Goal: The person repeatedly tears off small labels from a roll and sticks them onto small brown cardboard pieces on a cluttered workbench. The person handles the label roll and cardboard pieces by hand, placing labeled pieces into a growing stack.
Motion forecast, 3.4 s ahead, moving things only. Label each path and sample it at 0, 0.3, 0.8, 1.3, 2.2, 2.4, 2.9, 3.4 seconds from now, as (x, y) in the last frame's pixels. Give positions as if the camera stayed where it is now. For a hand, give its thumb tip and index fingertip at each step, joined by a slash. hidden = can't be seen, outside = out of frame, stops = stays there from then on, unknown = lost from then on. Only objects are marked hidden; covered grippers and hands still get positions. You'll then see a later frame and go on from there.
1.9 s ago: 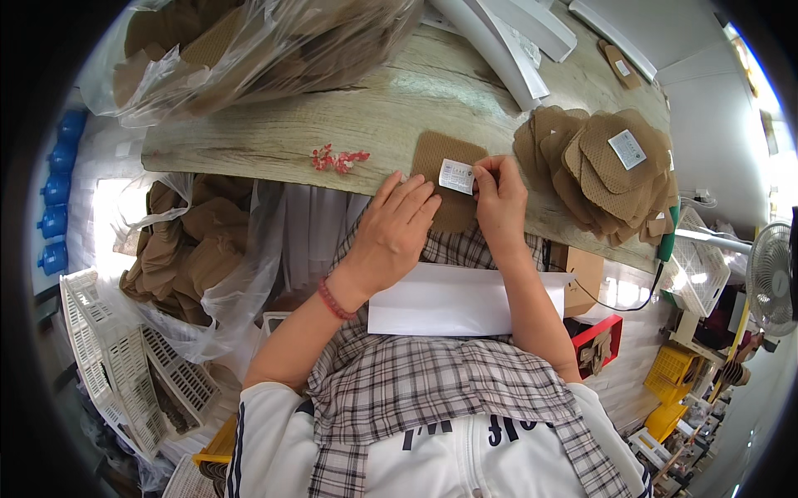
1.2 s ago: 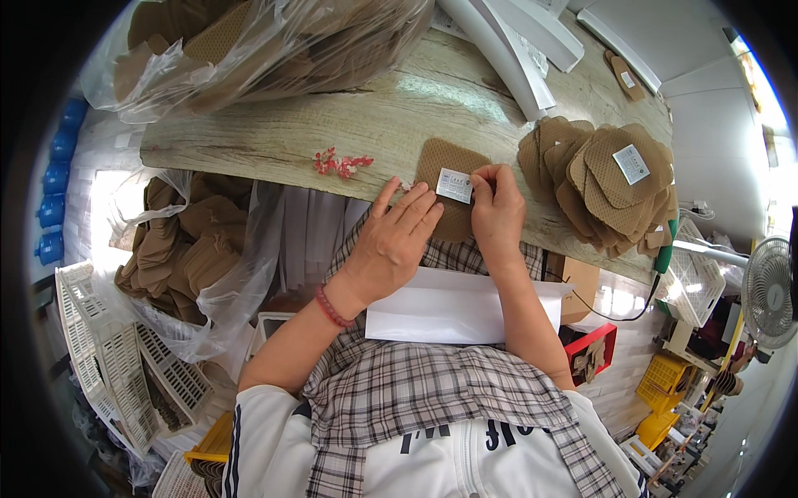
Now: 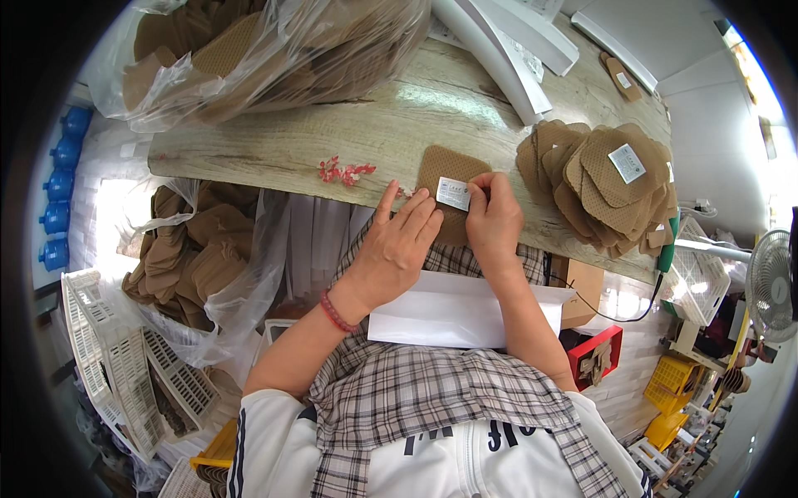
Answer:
brown cardboard piece: (451, 193) (452, 193) (448, 194) (446, 182) (510, 161) (650, 155) (645, 185) (645, 185)
small white label: (454, 193) (453, 192) (449, 194) (448, 180) (515, 159) (651, 164) (650, 184) (650, 184)
blank white backing sheet: (465, 311) (465, 311) (465, 311) (465, 311) (465, 311) (465, 311) (457, 334) (412, 335)
left hand: (424, 237)/(436, 212) (432, 251)/(450, 204) (432, 253)/(447, 208) (433, 237)/(447, 202) (427, 231)/(437, 184) (434, 264)/(439, 222) (395, 341)/(399, 322) (328, 348)/(351, 324)
right hand: (473, 185)/(477, 187) (470, 189)/(475, 187) (471, 194)/(484, 165) (474, 175)/(483, 167) (548, 166)/(572, 139) (682, 174)/(708, 171) (519, 331)/(521, 323) (487, 328)/(483, 323)

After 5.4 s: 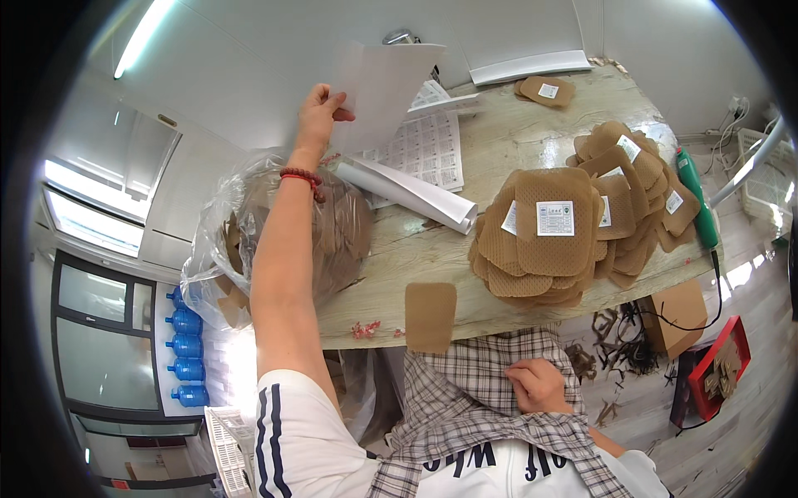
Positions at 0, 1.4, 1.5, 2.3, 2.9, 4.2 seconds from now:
printed label sheet: (380, 93) (456, 386) (466, 385) (477, 402) (480, 399) (490, 403)
small white label: hidden (407, 375) (407, 375) (407, 375) (407, 375) (442, 403)
left hand: (344, 92)/(344, 97) (448, 448)/(461, 441) (444, 452)/(456, 449) (442, 370)/(443, 364) (445, 368)/(446, 364) (452, 374)/(454, 368)
right hand: (514, 378)/(511, 373) (512, 356)/(494, 339) (520, 356)/(502, 341) (500, 361)/(490, 349) (480, 370)/(468, 366) (477, 373)/(473, 370)

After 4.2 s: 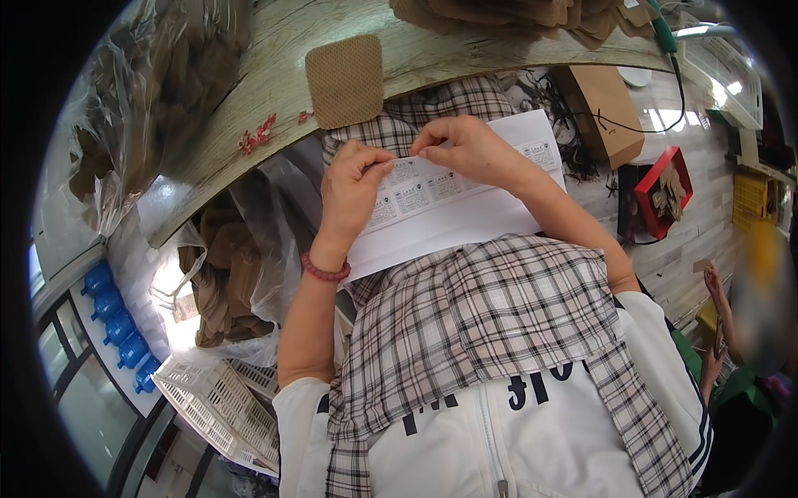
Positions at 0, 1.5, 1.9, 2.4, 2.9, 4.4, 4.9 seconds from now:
printed label sheet: (451, 193) (447, 195) (439, 189) (439, 178) stops
small white label: (405, 171) (394, 174) (398, 110) (349, 68) (350, 74) stops
left hand: (389, 166)/(389, 158) (374, 167)/(374, 168) (373, 162)/(371, 156) (359, 133)/(354, 106) (360, 134)/(355, 106) (357, 135)/(356, 107) (364, 134)/(357, 105)
right hand: (423, 154)/(416, 154) (424, 166)/(425, 163) (451, 109)/(450, 105) (381, 53)/(384, 56) (379, 59)/(383, 57) (370, 72)/(369, 59) (373, 71)/(356, 55)

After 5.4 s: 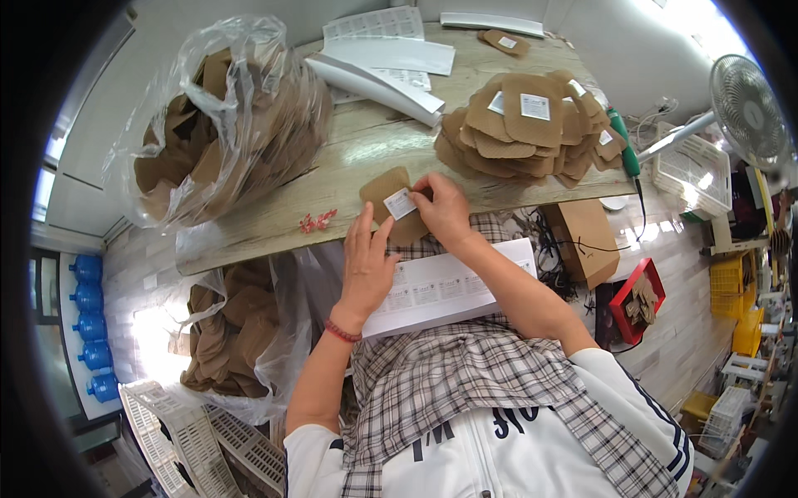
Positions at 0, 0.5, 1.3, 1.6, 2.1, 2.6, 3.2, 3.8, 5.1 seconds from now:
brown cardboard piece: (397, 205) (533, 118) stops
small white label: (400, 203) (536, 116) stops
small stack of brown cardboard pieces: hidden hidden hidden hidden hidden (146, 144) (394, 200) (403, 199) (403, 199)
left hand: (396, 256)/(391, 222) (391, 310)/(386, 275) (211, 187)/(215, 175) (212, 152)/(205, 142) (219, 184)/(200, 171) (142, 161)/(122, 158) (378, 184)/(366, 169) (387, 280)/(385, 267) (393, 280)/(390, 278)
right hand: (411, 196)/(419, 188) (567, 106)/(585, 91) (471, 270)/(464, 239) (455, 285)/(447, 260) (454, 290)/(449, 270) (453, 282)/(445, 260) (392, 198)/(411, 163) (429, 241)/(430, 225) (432, 286)/(419, 271)

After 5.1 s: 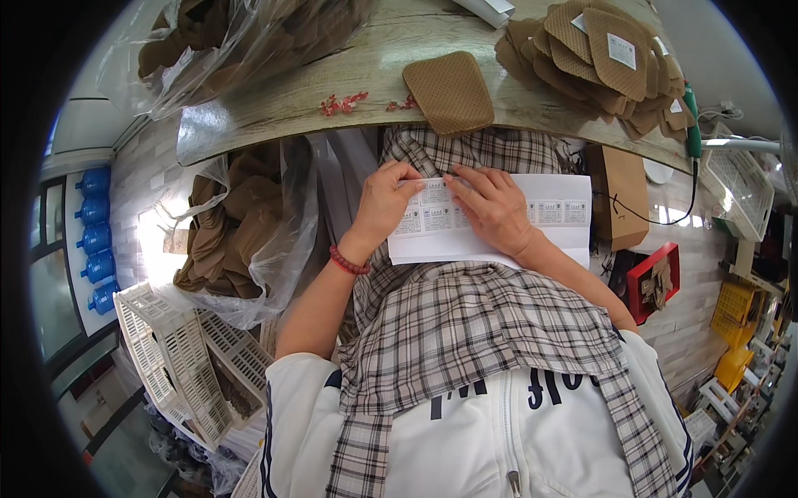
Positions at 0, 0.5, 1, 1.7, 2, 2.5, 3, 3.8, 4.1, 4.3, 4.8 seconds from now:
small white label: (435, 193) (438, 193) (436, 195) (432, 201) (430, 201) (438, 204) (459, 85) (453, 91) stops
left hand: (418, 184)/(415, 182) (421, 185)/(420, 182) (423, 187)/(424, 184) (418, 189)/(416, 186) (413, 185)/(412, 186) (409, 181)/(405, 185) (438, 149)/(446, 116) (442, 153)/(448, 121) stops
right hand: (462, 199)/(451, 179) (459, 187)/(457, 184) (454, 198)/(458, 191) (456, 190)/(453, 186) (453, 190)/(452, 187) (462, 191)/(465, 188) (475, 72)/(476, 75) (467, 76)/(471, 76) (465, 77)/(470, 75) (465, 78)/(471, 75) (464, 84)/(465, 73)

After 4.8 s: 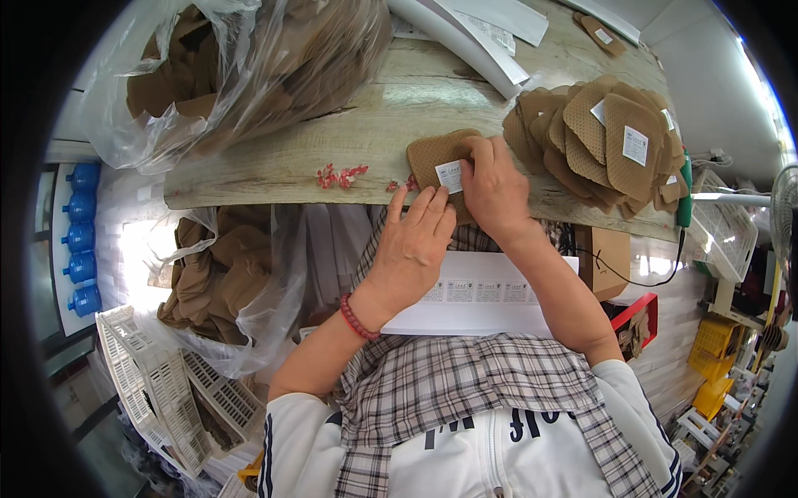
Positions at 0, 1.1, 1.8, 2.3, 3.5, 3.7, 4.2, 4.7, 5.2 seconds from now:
brown cardboard piece: (449, 176) (450, 161) (465, 162) (633, 147) stops
small white label: (451, 177) (449, 157) (467, 158) (633, 145) stops
small white label: hidden hidden hidden (397, 256) (396, 270) (393, 277) (449, 260) (465, 177) (464, 177)
left hand: (442, 237)/(450, 207) (447, 221)/(449, 191) (448, 218)/(452, 169) (387, 253)/(384, 234) (385, 247)/(392, 257) (403, 256)/(400, 262) (396, 257)/(396, 253) (439, 238)/(451, 208) (441, 238)/(451, 208)
right hand: (467, 162)/(469, 151) (471, 157)/(473, 157) (484, 159)/(501, 134) (622, 163)/(647, 145) (416, 267)/(415, 265) (412, 275)/(413, 274) (473, 261)/(476, 256) (479, 169)/(479, 169) (478, 167)/(479, 167)

